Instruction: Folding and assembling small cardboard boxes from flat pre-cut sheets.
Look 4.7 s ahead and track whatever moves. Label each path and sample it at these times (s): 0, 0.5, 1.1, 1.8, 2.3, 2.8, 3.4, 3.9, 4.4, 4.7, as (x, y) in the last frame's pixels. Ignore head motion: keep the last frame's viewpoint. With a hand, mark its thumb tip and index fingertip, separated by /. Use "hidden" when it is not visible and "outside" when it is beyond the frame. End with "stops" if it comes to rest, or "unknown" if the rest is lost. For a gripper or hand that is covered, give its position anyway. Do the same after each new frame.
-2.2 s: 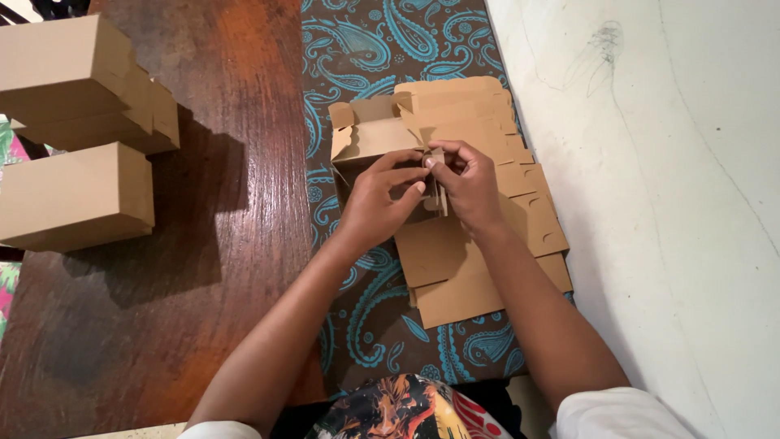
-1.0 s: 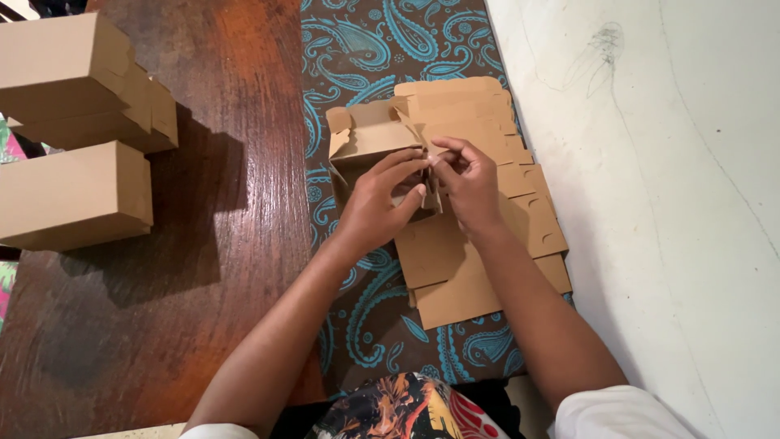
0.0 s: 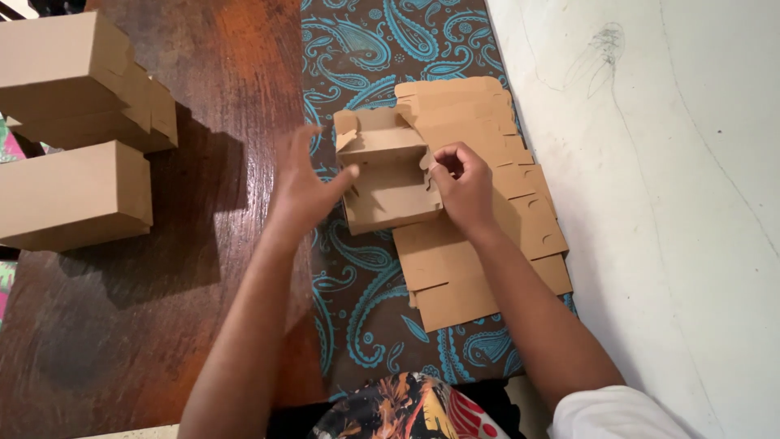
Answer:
small brown cardboard box: (386, 168) (384, 168) (385, 168) (382, 167) (383, 169) (383, 169) (357, 164) (362, 159) (370, 160) (360, 165)
left hand: (355, 174)/(321, 131) (337, 190)/(332, 171) (344, 180)/(333, 172) (342, 180)/(328, 169) (332, 178)/(335, 167) (340, 180)/(334, 164) (329, 177)/(305, 146) (324, 183)/(318, 148) (334, 181)/(331, 159) (358, 180)/(346, 161)
right hand: (433, 166)/(434, 159) (419, 157)/(421, 140) (355, 177)/(352, 171) (351, 188)/(346, 181) (350, 189)/(345, 178) (344, 200)/(333, 176) (374, 152)/(369, 145) (390, 139)/(429, 80) (409, 131)/(415, 104) (410, 119)/(405, 100)

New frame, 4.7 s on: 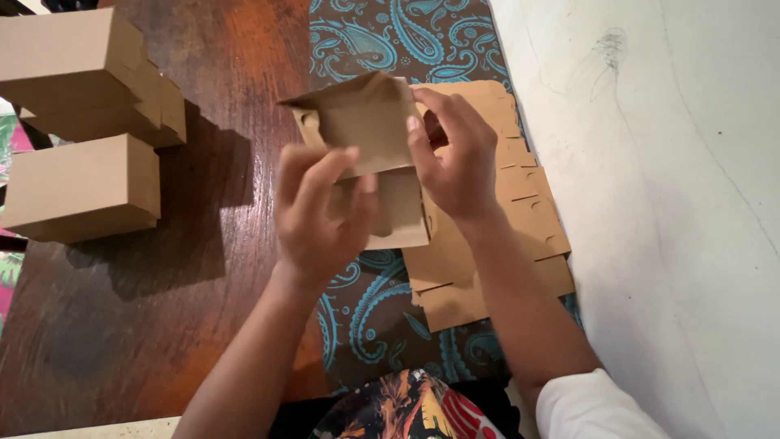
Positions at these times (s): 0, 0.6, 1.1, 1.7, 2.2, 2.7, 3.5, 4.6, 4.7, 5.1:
small brown cardboard box: (366, 162) (389, 193) (387, 182) (376, 186) (383, 176) (383, 173) (386, 177) (394, 160) (402, 157) (403, 139)
left hand: (365, 176)/(354, 156) (368, 112)/(362, 95) (354, 106)/(353, 104) (348, 113)/(356, 97) (371, 121)/(381, 108) (362, 122)/(368, 108) (371, 117)/(375, 102) (345, 100)/(344, 89) (343, 111)/(322, 56) (322, 107)/(325, 69)
right hand: (416, 118)/(411, 98) (410, 133)/(420, 138) (414, 121)/(420, 123) (396, 114)/(389, 99) (390, 110)/(394, 103) (387, 113)/(388, 104) (385, 113)/(396, 104) (420, 92)/(421, 80) (445, 79)/(444, 67) (470, 75)/(478, 40)

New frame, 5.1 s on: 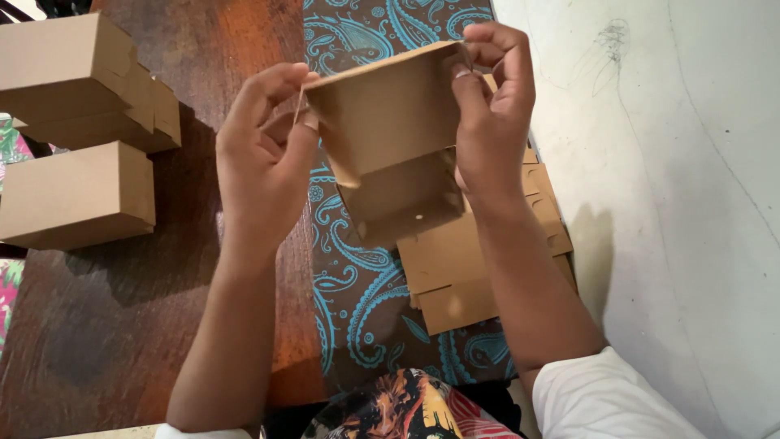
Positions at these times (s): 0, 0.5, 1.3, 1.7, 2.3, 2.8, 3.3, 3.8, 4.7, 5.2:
small brown cardboard box: (392, 144) (376, 171) (376, 177) (388, 164) (384, 156) (396, 168) (389, 171) (396, 164) (392, 155) (396, 156)
left hand: (307, 113)/(308, 73) (315, 109)/(309, 97) (346, 124)/(358, 114) (395, 157)/(363, 92) (371, 153)/(338, 97) (348, 150)/(372, 105) (342, 131)/(365, 102) (339, 121)/(346, 120) (338, 125)/(333, 125) (332, 126)/(326, 128)
right hand: (462, 74)/(469, 38) (439, 81)/(428, 63) (369, 127)/(359, 115) (376, 130)/(390, 112) (389, 120)/(402, 118) (428, 90)/(444, 85) (427, 91)/(443, 77) (378, 123)/(388, 113) (379, 124)/(368, 110) (362, 132)/(362, 118)

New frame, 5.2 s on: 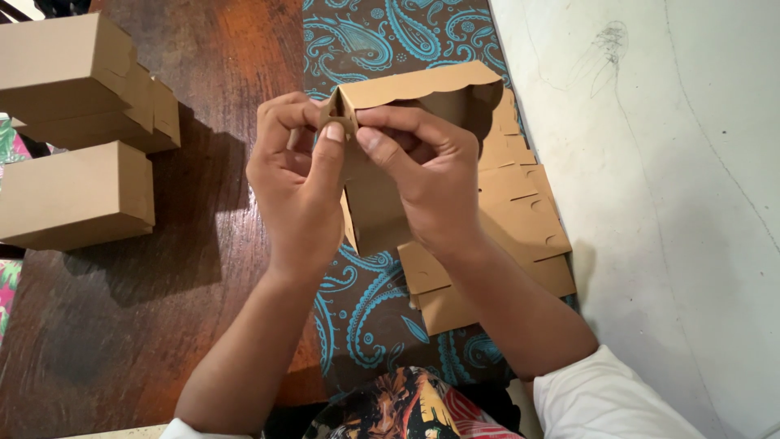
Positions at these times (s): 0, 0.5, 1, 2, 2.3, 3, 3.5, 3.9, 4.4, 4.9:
small brown cardboard box: (396, 156) (400, 159) (396, 152) (402, 161) (375, 169) (351, 156) (353, 149) (363, 165) (362, 170) (370, 171)
left hand: (332, 127)/(327, 128) (335, 127)/(330, 128) (337, 125)/(333, 130) (351, 122)/(332, 105) (294, 105)/(279, 116) (269, 97)/(262, 91) (299, 143)/(295, 131) (304, 171)/(297, 136) (321, 202)/(319, 159) (329, 209)/(328, 167)
right hand: (362, 133)/(362, 118) (361, 137)/(367, 119) (366, 129)/(366, 117) (368, 131)/(355, 115) (380, 208)/(366, 184) (413, 115)/(410, 60) (411, 130)/(388, 97) (422, 157)/(407, 121) (412, 202)/(401, 161) (414, 217)/(406, 175)

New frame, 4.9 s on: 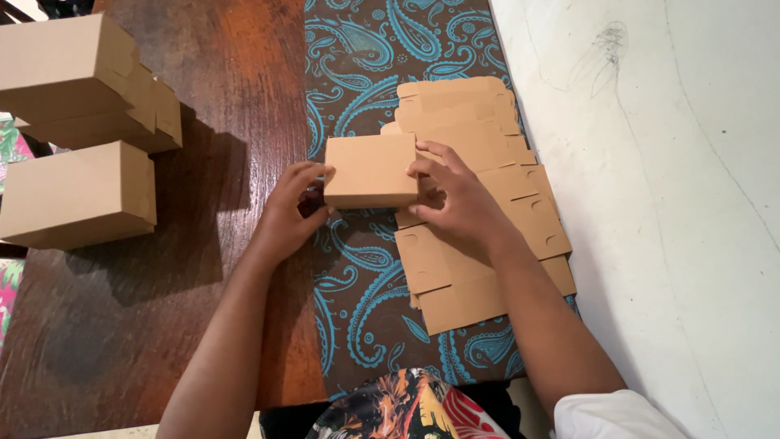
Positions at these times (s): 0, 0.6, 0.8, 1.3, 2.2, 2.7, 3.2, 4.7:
small brown cardboard box: (370, 171) (359, 159) (355, 157) (250, 152) (70, 177) stops
left hand: (330, 208)/(329, 167) (345, 201)/(325, 152) (359, 202)/(359, 167) (242, 185)/(242, 169) (458, 298)/(461, 234) (496, 347)/(496, 250) (607, 392)/(651, 292) (487, 266)/(501, 220)
right hand: (415, 217)/(407, 175) (403, 183)/(409, 152) (407, 182)/(406, 175) (422, 172)/(420, 161) (477, 71)/(440, 58) (481, 71)/(440, 55) stops

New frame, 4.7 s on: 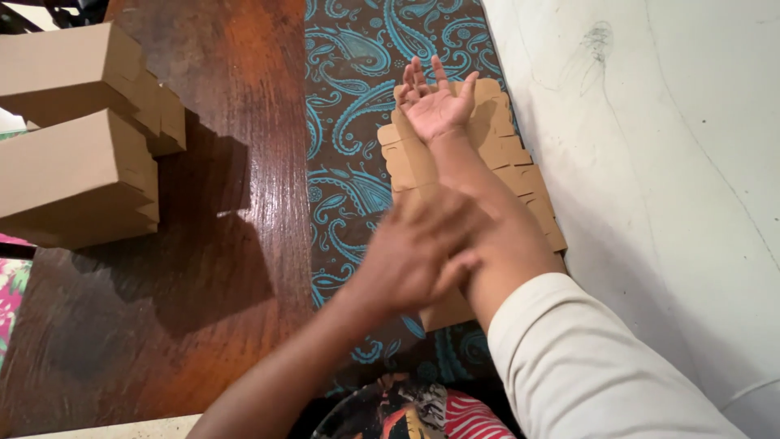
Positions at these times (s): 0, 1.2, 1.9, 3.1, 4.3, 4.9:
left hand: (478, 259)/(492, 215) (459, 269)/(484, 248) (466, 293)/(475, 297) (444, 333)/(438, 264) (387, 235)/(391, 230) (385, 235)/(391, 231)
right hand: (477, 72)/(435, 59) (475, 70)/(433, 59) (474, 69)/(431, 60) (428, 180)/(432, 148) (421, 321)/(402, 278) (423, 295)/(405, 271)

